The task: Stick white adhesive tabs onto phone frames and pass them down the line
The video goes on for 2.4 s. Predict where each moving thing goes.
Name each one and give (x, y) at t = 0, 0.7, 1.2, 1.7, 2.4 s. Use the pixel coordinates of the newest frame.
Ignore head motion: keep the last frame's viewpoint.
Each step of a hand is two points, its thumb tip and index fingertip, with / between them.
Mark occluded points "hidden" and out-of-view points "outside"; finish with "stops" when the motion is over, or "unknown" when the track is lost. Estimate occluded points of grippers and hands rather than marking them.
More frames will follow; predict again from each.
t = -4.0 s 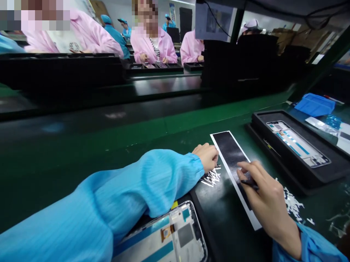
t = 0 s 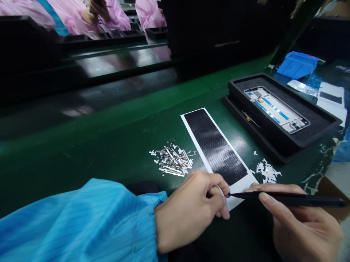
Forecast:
black tweezers: (287, 199) (287, 198) (286, 200) (277, 219) (275, 258)
small flex strip with white tabs: (222, 191) (222, 192) (226, 196) (244, 194) (237, 232)
left hand: (220, 201)/(231, 205) (220, 202)/(231, 205) (226, 202)/(231, 210) (238, 179)/(237, 185) (234, 231)/(235, 253)
right hand: (258, 195)/(258, 194) (257, 195)/(255, 195) (256, 194)/(256, 191) (247, 208)/(244, 212) (243, 243)/outside

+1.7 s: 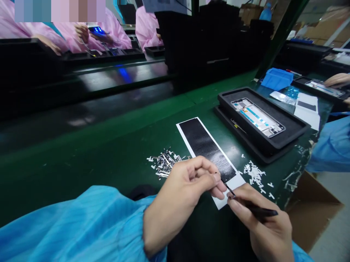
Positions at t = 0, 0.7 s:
black tweezers: (254, 208) (253, 240)
small flex strip with white tabs: (227, 188) (222, 223)
left hand: (222, 176)/(221, 180) (220, 221)/(220, 239)
right hand: (232, 202)/(228, 205) (227, 230)/(231, 249)

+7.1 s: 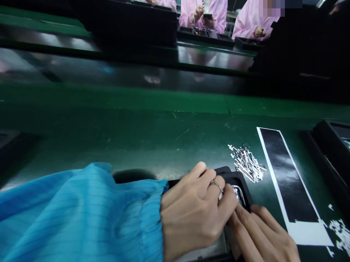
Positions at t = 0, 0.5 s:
left hand: (226, 194)/(225, 194) (227, 213)/(229, 199)

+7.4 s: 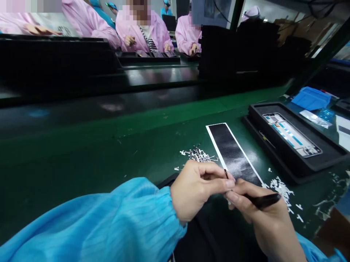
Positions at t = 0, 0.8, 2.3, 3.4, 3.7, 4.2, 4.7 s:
black tweezers: (260, 201) (293, 203) (295, 206) (291, 207) (291, 206) (292, 208) (299, 211)
small flex strip with white tabs: (226, 177) hidden (241, 204) stops
left hand: (238, 185)/(235, 189) (237, 206)/(236, 212) (238, 207)/(244, 216) (237, 212)/(246, 216) (238, 211)/(246, 216) (243, 208)/(247, 217) (244, 206)/(246, 218)
right hand: (228, 191)/(230, 211) (268, 199)/(267, 198) (272, 203)/(271, 202) (264, 204)/(262, 203) (264, 203)/(262, 202) (263, 206)/(263, 204) (270, 207)/(270, 203)

